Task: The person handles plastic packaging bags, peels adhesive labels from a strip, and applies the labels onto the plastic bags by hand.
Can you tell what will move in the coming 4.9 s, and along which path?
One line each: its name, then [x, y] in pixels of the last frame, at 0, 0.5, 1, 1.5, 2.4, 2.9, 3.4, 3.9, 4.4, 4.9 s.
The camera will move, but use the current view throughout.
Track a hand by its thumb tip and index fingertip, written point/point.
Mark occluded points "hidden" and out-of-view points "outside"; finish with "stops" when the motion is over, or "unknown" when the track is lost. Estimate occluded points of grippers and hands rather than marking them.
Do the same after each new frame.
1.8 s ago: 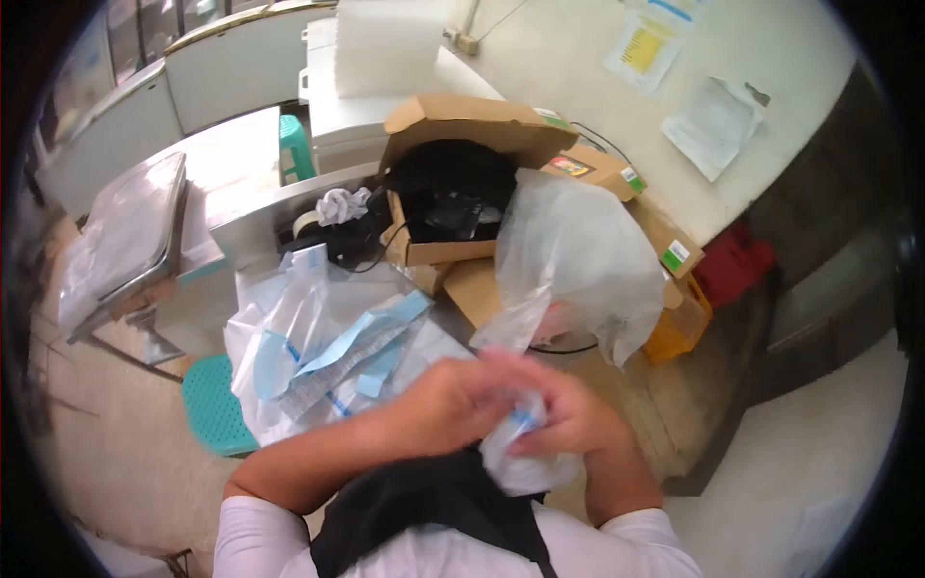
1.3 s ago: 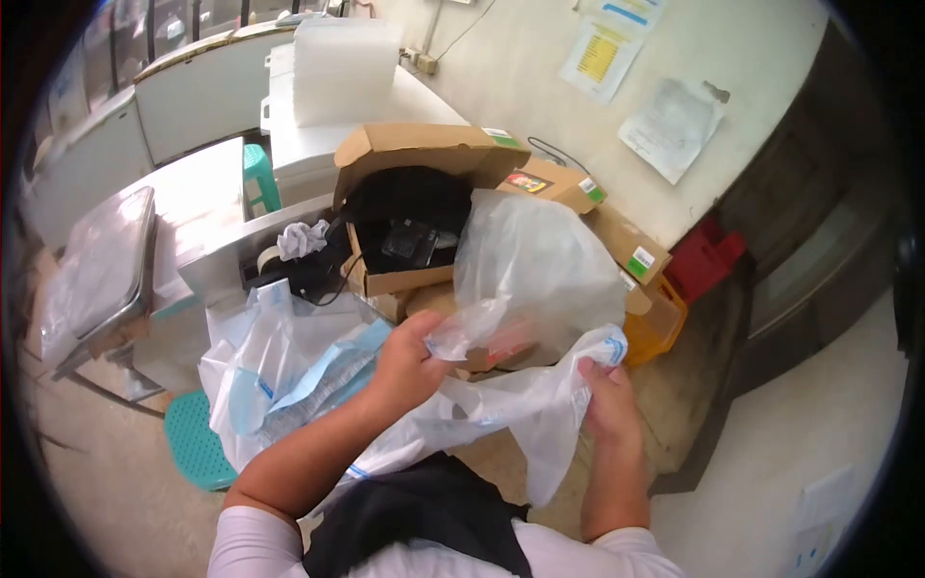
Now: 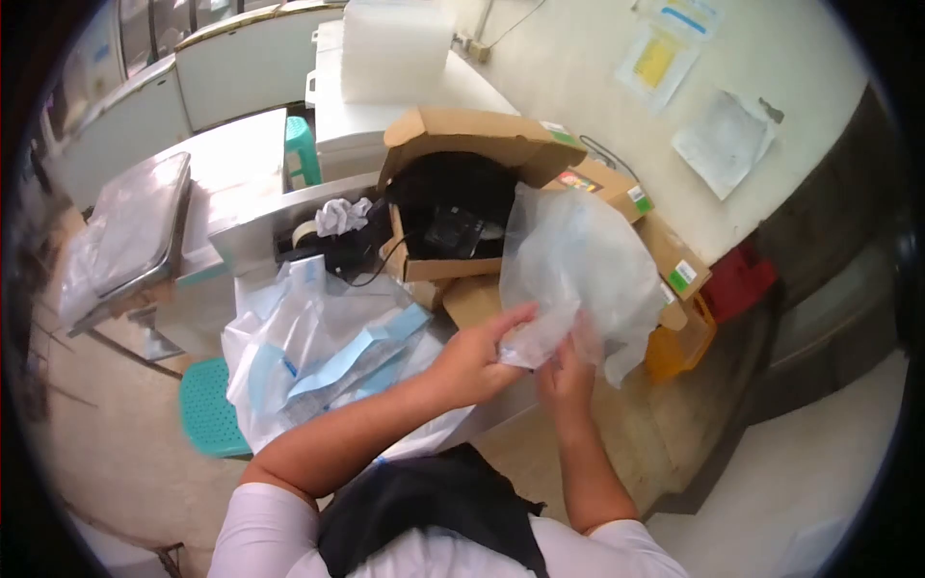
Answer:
long blue-backed label strip: [344, 364] [344, 364] [344, 364] [341, 394] [334, 388] [329, 388] [296, 373] stops
left hand: [532, 364]/[535, 308] [252, 367]/[246, 347] [268, 416]/[261, 400] [310, 398]/[319, 402] [354, 432]/[364, 416] [313, 417]/[326, 403] [265, 371]/[255, 337] [351, 431]/[356, 406] [399, 450]/[401, 422] [402, 452]/[402, 425]
right hand: [545, 349]/[556, 322] [439, 431]/[438, 425] [374, 436]/[374, 429] [370, 423]/[369, 405] [373, 420]/[372, 407] [392, 381]/[392, 374] [425, 391]/[422, 387] [420, 414]/[415, 409] [424, 415]/[417, 408] [440, 406]/[437, 385]

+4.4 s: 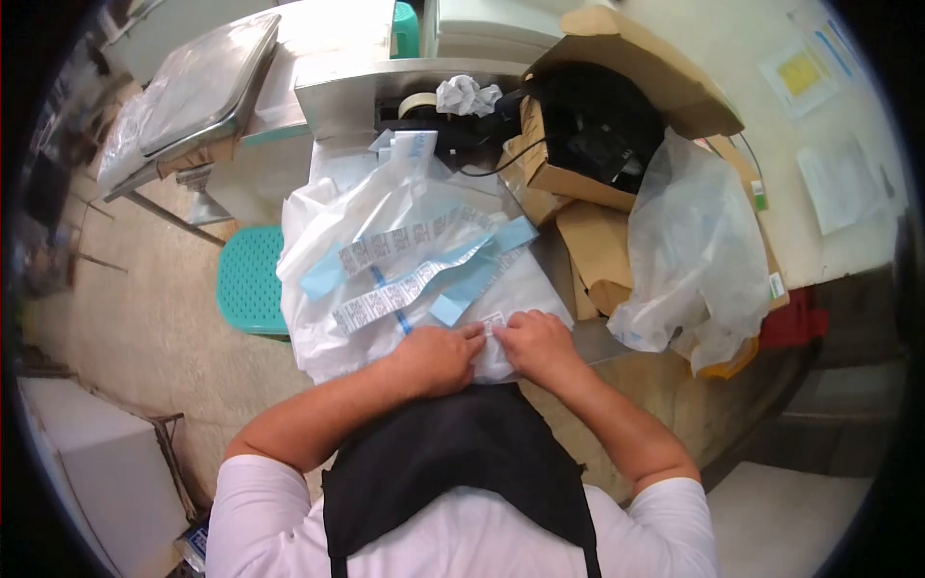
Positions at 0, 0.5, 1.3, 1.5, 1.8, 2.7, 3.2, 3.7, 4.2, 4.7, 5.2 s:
translucent plastic bag with blue print: [462, 318] [462, 318] [498, 337] [524, 341] [644, 411] [375, 341] [437, 309] [437, 298] [652, 220] [672, 379] [824, 378]
left hand: [468, 373]/[476, 340] [469, 375]/[476, 344] [451, 311]/[450, 267] [444, 305]/[442, 254] [437, 295]/[432, 238] [378, 217]/[406, 214] [388, 199]/[535, 187] [511, 249]/[534, 230] [456, 255]/[469, 267] [526, 243]/[535, 245] [614, 368]/[637, 284]
right hand: [505, 340]/[499, 330] [521, 333]/[523, 309] [534, 316]/[535, 315] [551, 327]/[551, 329] [627, 350]/[629, 346] [572, 340]/[572, 318] [448, 273]/[508, 170] [483, 260]/[508, 188] [624, 211]/[622, 180] [547, 302]/[551, 250] [810, 381]/[811, 350]

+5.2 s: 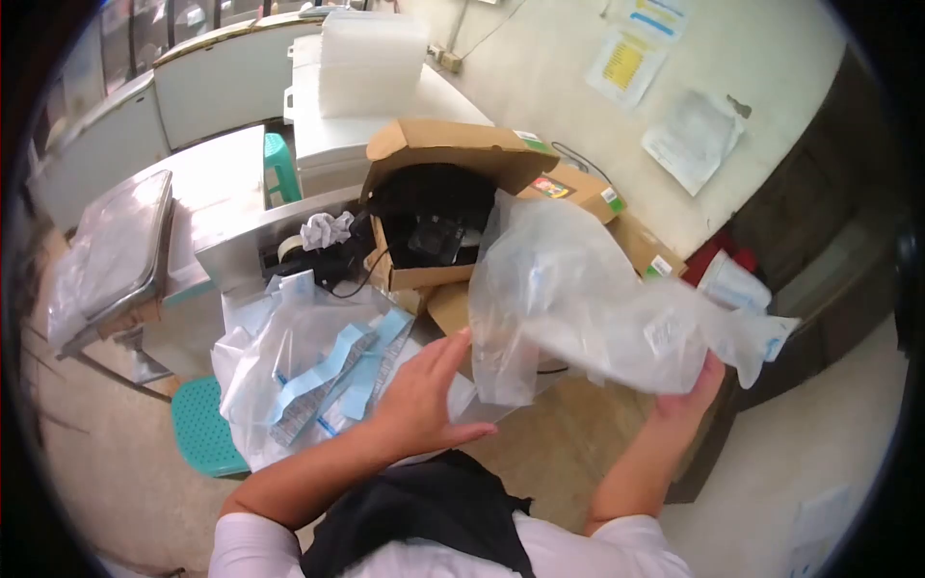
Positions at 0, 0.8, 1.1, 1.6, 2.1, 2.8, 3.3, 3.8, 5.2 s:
translucent plastic bag with blue print: [679, 332] [571, 254] hidden hidden hidden hidden hidden hidden hidden
large clear plastic sack: [549, 286] [551, 268] [544, 264] [540, 278] stops
long blue-backed label strip: [325, 376] [325, 376] [325, 376] [325, 376] [325, 376] [327, 390] [331, 389] [327, 380] [299, 391]
left hand: [488, 410]/[473, 340] [517, 400]/[549, 369] [505, 363]/[521, 337] [434, 371]/[438, 338] [263, 426]/[253, 412] [315, 401]/[321, 409] [347, 427]/[355, 420] [348, 425]/[361, 415] [358, 426]/[361, 401]
right hand: [707, 331]/[698, 305] [540, 252]/[549, 234] [544, 238]/[549, 224] [565, 378]/[560, 376] [410, 438]/[407, 433] [379, 426]/[375, 409] [357, 382]/[360, 361] [362, 416]/[353, 401] [417, 403]/[418, 403]

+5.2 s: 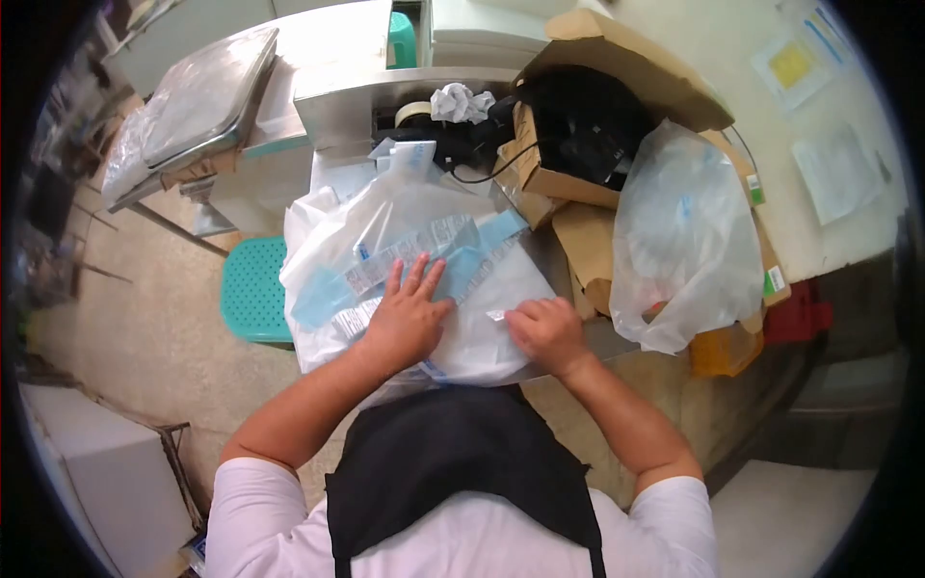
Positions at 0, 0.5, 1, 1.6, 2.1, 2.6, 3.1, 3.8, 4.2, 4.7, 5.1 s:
translucent plastic bag with blue print: [467, 335] [467, 335] [467, 335] [467, 335] [467, 335] [467, 335] [491, 323] [495, 313] [516, 324] [494, 321] [500, 320]
left hand: [436, 328]/[448, 302] [453, 341]/[467, 311] [483, 365]/[492, 325] unknown
right hand: [512, 324]/[514, 323] [510, 336]/[511, 332] [515, 335]/[509, 327] [523, 341]/[509, 329] [526, 323]/[534, 303] [520, 324]/[525, 317] [521, 327]/[526, 321] [576, 326]/[579, 326] [580, 344]/[583, 344] [572, 308]/[570, 308] [489, 358]/[498, 326]

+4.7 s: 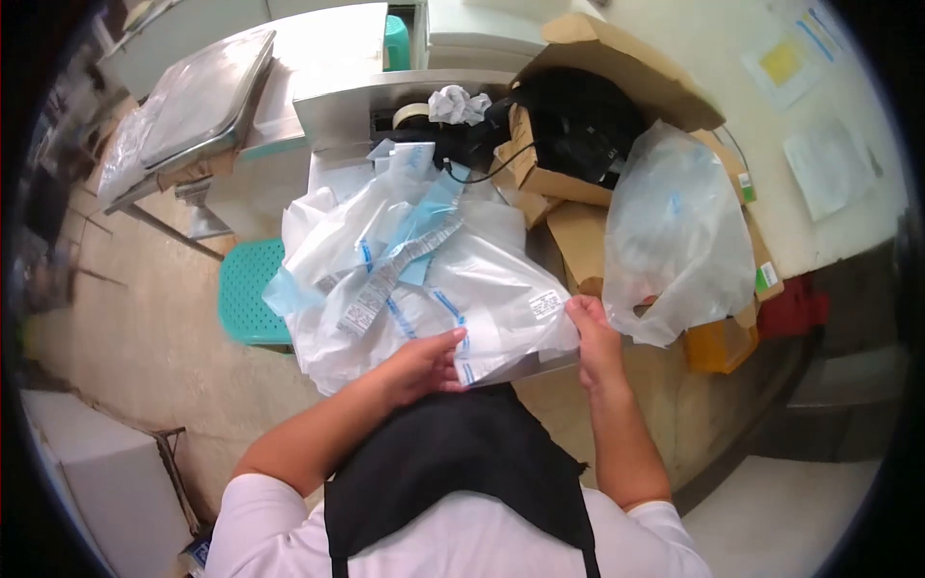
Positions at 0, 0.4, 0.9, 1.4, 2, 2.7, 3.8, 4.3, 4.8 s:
translucent plastic bag with blue print: [499, 311] [487, 311] [478, 322] [493, 323] [493, 327] [488, 316] [609, 351] [563, 397] [729, 403]
left hand: [461, 333]/[476, 346] [470, 326]/[479, 336] [465, 329]/[448, 342] [473, 327]/[472, 311] [463, 298]/[490, 302] [468, 309]/[467, 320] [512, 306]/[551, 271] [552, 338]/[550, 315] [636, 308]/[662, 273]
right hand: [569, 304]/[567, 304] [490, 353]/[498, 322] [498, 315]/[499, 307] [514, 294]/[503, 299] [465, 329]/[475, 284] [510, 296]/[509, 288] [674, 321]/[669, 288] [587, 355]/[571, 303] [684, 405]/[702, 358]

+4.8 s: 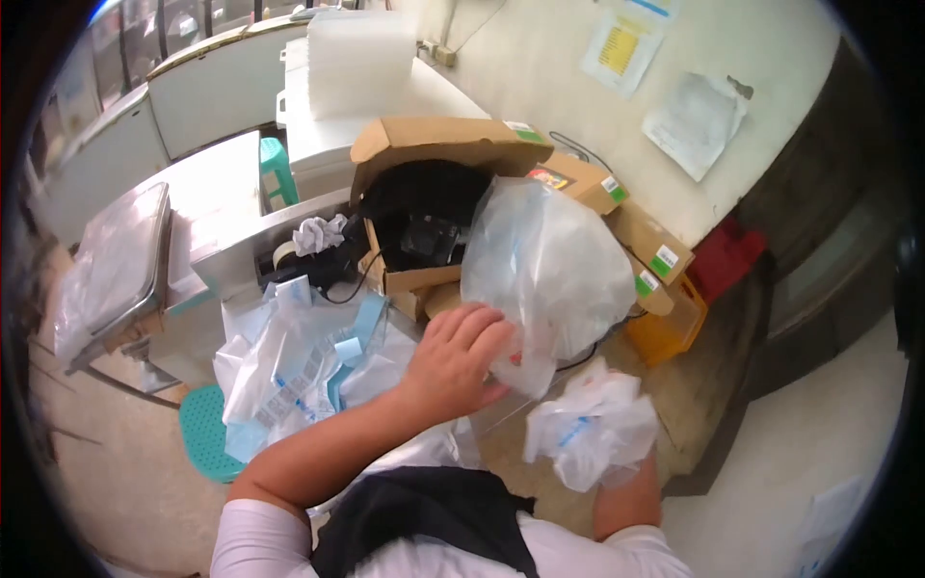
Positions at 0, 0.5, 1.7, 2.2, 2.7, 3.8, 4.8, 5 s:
large clear plastic sack: [545, 277] [553, 260] [524, 278] stops
long blue-backed label strip: [271, 392] [271, 392] [271, 392] [301, 417] [322, 404] [282, 386] stops
left hand: [498, 367]/[505, 331] [549, 389]/[568, 360] [307, 374]/[307, 370] [325, 474]/[308, 462] [344, 475]/[335, 465] [258, 438]/[251, 422] [313, 434]/[316, 412] [317, 434]/[320, 411]
right hand: [559, 440]/[559, 395] [555, 227]/[561, 214] [408, 437]/[421, 433] [383, 406]/[395, 404] [350, 417]/[355, 425] [316, 366]/[310, 353] [321, 418]/[317, 400] [325, 415]/[322, 403]

